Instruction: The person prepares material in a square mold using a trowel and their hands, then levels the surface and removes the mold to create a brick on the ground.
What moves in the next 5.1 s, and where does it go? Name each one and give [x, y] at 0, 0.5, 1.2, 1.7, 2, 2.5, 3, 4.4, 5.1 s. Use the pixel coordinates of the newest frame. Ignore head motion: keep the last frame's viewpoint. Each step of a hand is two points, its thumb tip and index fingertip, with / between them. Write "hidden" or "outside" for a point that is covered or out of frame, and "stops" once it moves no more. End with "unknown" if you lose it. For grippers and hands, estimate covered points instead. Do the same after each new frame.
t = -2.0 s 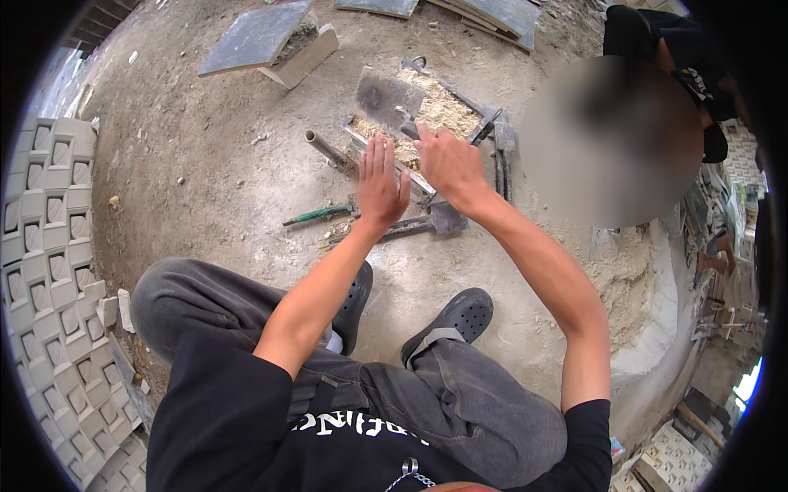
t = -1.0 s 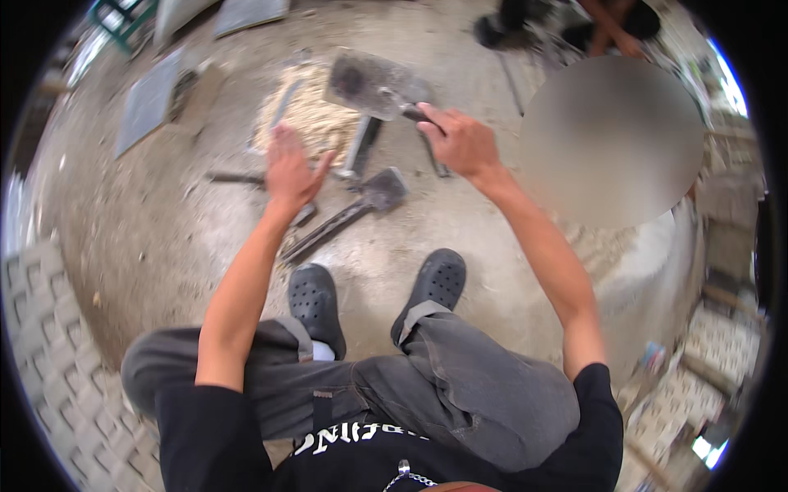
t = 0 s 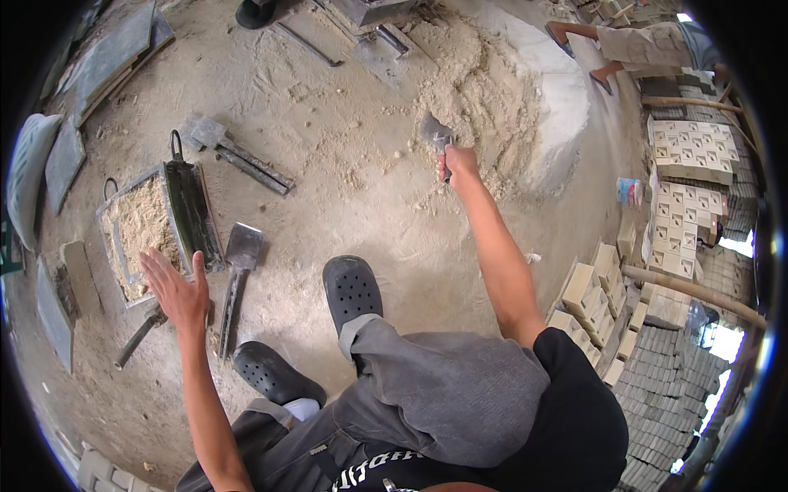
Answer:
square-bladed scoop trowel with black handle: [437, 135] [447, 132] [211, 154] [155, 236] [140, 225] [132, 196] [133, 213] [158, 204] [161, 210]
left hand: [197, 255]/[149, 250] [192, 255]/[152, 239] [202, 257]/[141, 272] [193, 260]/[133, 260] [193, 258]/[136, 259] [203, 260]/[152, 231] [193, 274]/[130, 276] [172, 258]/[165, 252] [184, 259]/[142, 237]
right hand: [445, 146]/[441, 153] [453, 143]/[445, 149] [272, 175]/[272, 153] [193, 224]/[180, 206] [191, 216]/[175, 203] [190, 192]/[170, 179] [192, 203]/[171, 197] [224, 195]/[204, 185] [223, 217]/[204, 203]

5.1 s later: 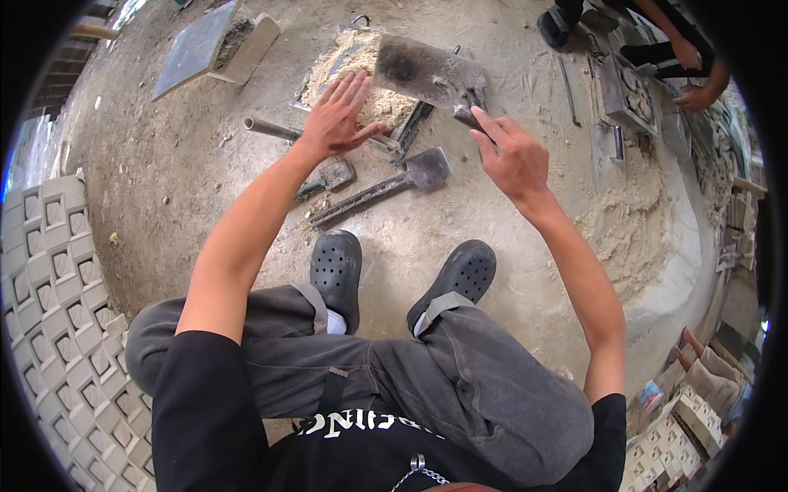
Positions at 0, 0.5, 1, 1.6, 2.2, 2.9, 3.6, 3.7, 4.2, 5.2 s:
square-bladed scoop trowel with black handle: [438, 79] [393, 76] [400, 56] [422, 75] [394, 66] [406, 68] [368, 50] [360, 55] [354, 47] [457, 35]
left hand: [383, 126]/[368, 77] [369, 133]/[326, 79] [395, 139]/[382, 88] [378, 84]/[375, 56] [345, 59]/[336, 39] [354, 82]/[349, 57] [356, 85]/[310, 66] [357, 89]/[307, 71] [351, 108]/[298, 92] [390, 76]/[356, 50]
right hand: [477, 135]/[474, 112] [439, 122]/[434, 97] [439, 91]/[441, 74] [464, 97]/[469, 86] [425, 72]/[429, 69] [436, 86]/[442, 82] [398, 67]/[399, 53] [397, 66]/[396, 52] [388, 73]/[384, 56] [487, 66]/[491, 53]

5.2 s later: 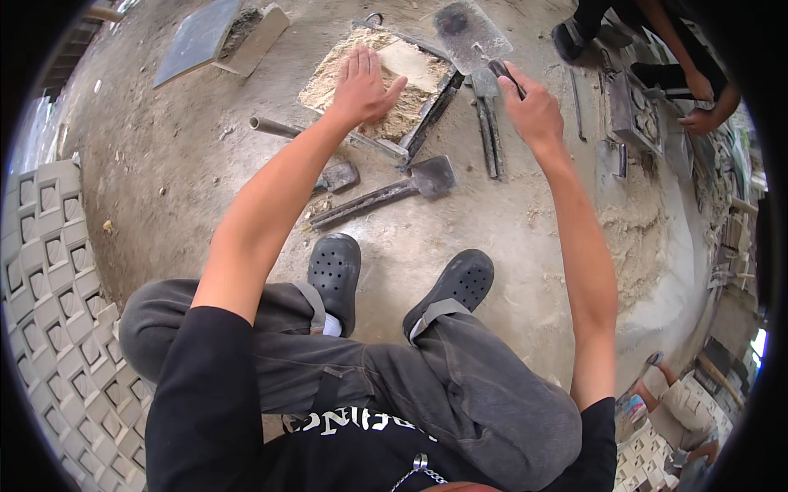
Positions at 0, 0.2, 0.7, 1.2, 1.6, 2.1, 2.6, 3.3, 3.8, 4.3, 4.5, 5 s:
square-bladed scoop trowel with black handle: [477, 44] [490, 56] [502, 67] [503, 72] [503, 73] [488, 67] [434, 55] [477, 86] [486, 94] [503, 107] [520, 128] [525, 140]
left hand: [402, 79]/[369, 49] [429, 82]/[395, 45] [452, 87]/[419, 44] [466, 92]/[434, 49] [464, 105]/[442, 56] [410, 89]/[370, 48] [423, 126]/[372, 84] [428, 156]/[406, 101] [416, 115]/[376, 69] [410, 55]/[380, 27] [406, 50]/[376, 24] [449, 77]/[432, 40]
right hand: [505, 79]/[509, 66] [513, 92]/[517, 79] [523, 103]/[529, 92] [525, 110]/[530, 99] [527, 111]/[531, 101] [509, 99]/[513, 89] [466, 78]/[466, 64] [508, 123]/[510, 108] [515, 132]/[518, 117] [531, 148]/[534, 137] [544, 170]/[547, 160] [546, 183]/[549, 174]

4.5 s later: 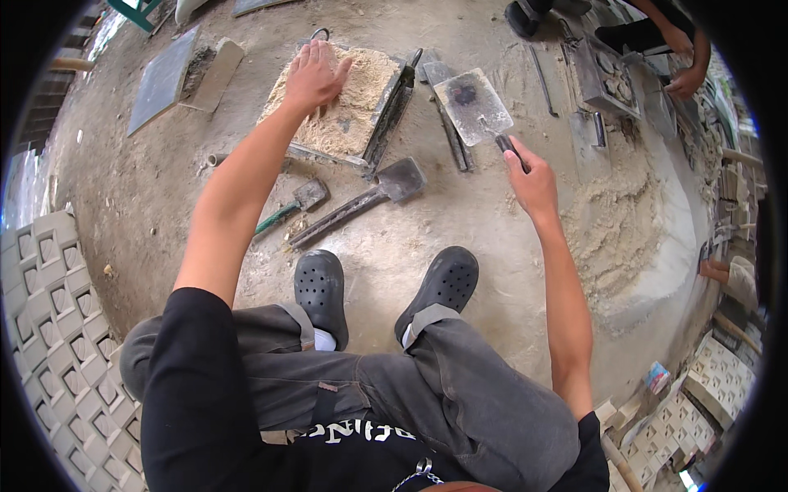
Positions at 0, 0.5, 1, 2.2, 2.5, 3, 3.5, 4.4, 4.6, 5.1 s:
square-bladed scoop trowel with black handle: [478, 113] [486, 125] [495, 140] [571, 207] [461, 108] [450, 94] [489, 155] [482, 161] stops
left hand: [351, 59]/[320, 39] [397, 77]/[376, 43] [346, 60]/[307, 37] [323, 58]/[301, 31] [309, 77]/[297, 63] [367, 128]/[353, 85] [368, 175]/[348, 123] [403, 84]/[380, 59] [389, 69]/[379, 63] [387, 64]/[374, 62]
right hand: [509, 152]/[512, 141] [515, 164]/[518, 154] [516, 178]/[520, 169] [573, 239]/[577, 232] [499, 163]/[502, 143] [478, 144]/[480, 123] [508, 200]/[512, 185] [499, 206]/[504, 191] stops

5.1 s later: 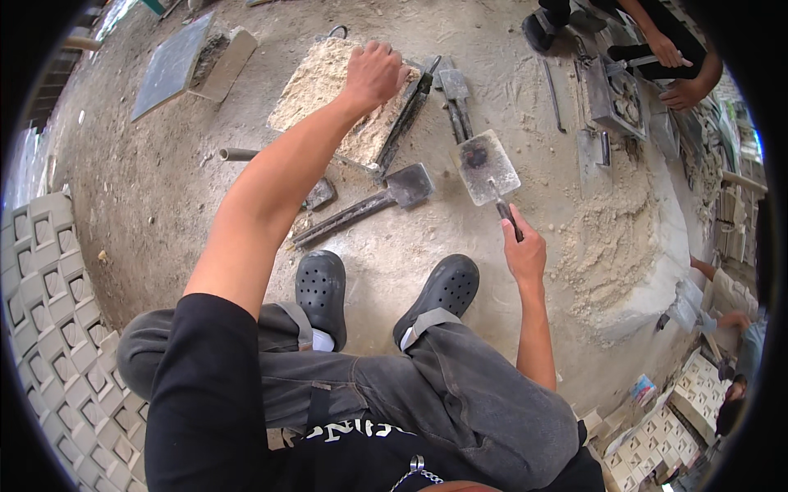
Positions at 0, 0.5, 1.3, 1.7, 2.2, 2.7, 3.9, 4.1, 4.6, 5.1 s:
square-bladed scoop trowel with black handle: [490, 176] [491, 176] [420, 60] [390, 50] [502, 115] [546, 252] [548, 260] stops
rectangular finishing float with dark handle: hidden hidden hidden hidden hidden [504, 429] [478, 427] [469, 432] [509, 387] [404, 144]
left hand: [404, 69]/[390, 65] [383, 67]/[380, 54] [361, 114]/[314, 84] [384, 150]/[332, 114] [370, 74]/[329, 50] [390, 70]/[364, 39] [383, 54]/[393, 22] [396, 82]/[409, 49] [291, 70]/[282, 42] [312, 102]/[296, 71]
right hand: [507, 220]/[513, 206] [509, 221]/[516, 206] [448, 88]/[450, 75] [420, 74]/[421, 61] [518, 162]/[522, 150] [525, 276]/[533, 272] [470, 428]/[468, 435] [470, 428]/[474, 435] [509, 385]/[512, 388] [435, 142]/[459, 148]

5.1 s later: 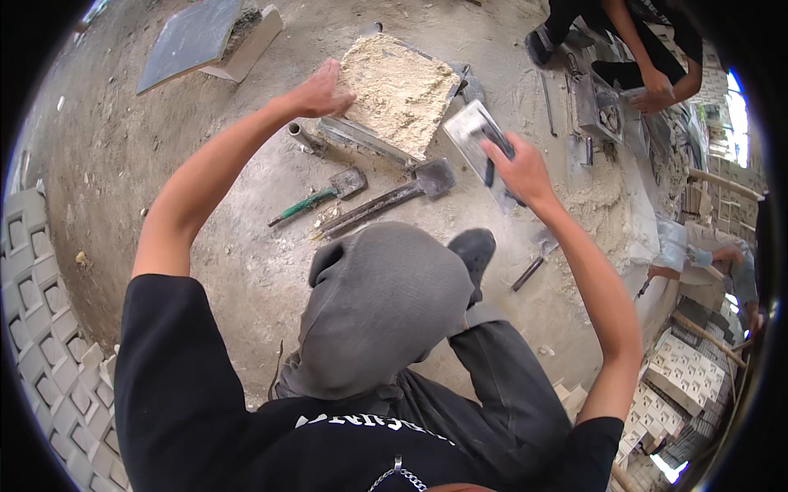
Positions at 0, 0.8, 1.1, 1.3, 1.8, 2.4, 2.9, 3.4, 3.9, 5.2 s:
rectangular finishing float with dark handle: [483, 145] [435, 65] [428, 58] [426, 59] [398, 53] [388, 44] [370, 72] [355, 78] [344, 90] [370, 78]
left hand: [353, 93]/[334, 60] [397, 94]/[378, 67] [365, 115]/[350, 84] [334, 94]/[326, 75] [328, 101]/[330, 91] [314, 109]/[323, 102] [310, 114]/[315, 116] [300, 108]/[302, 114] [296, 102]/[303, 100] [302, 85]/[309, 85]
right hand: [486, 145]/[499, 151] [429, 71]/[445, 79] [421, 72]/[436, 77] [419, 73]/[434, 78] [394, 68]/[412, 72] [379, 63]/[399, 69] [371, 83]/[389, 86] [364, 95]/[384, 97] [360, 102]/[379, 103] [373, 80]/[395, 87]

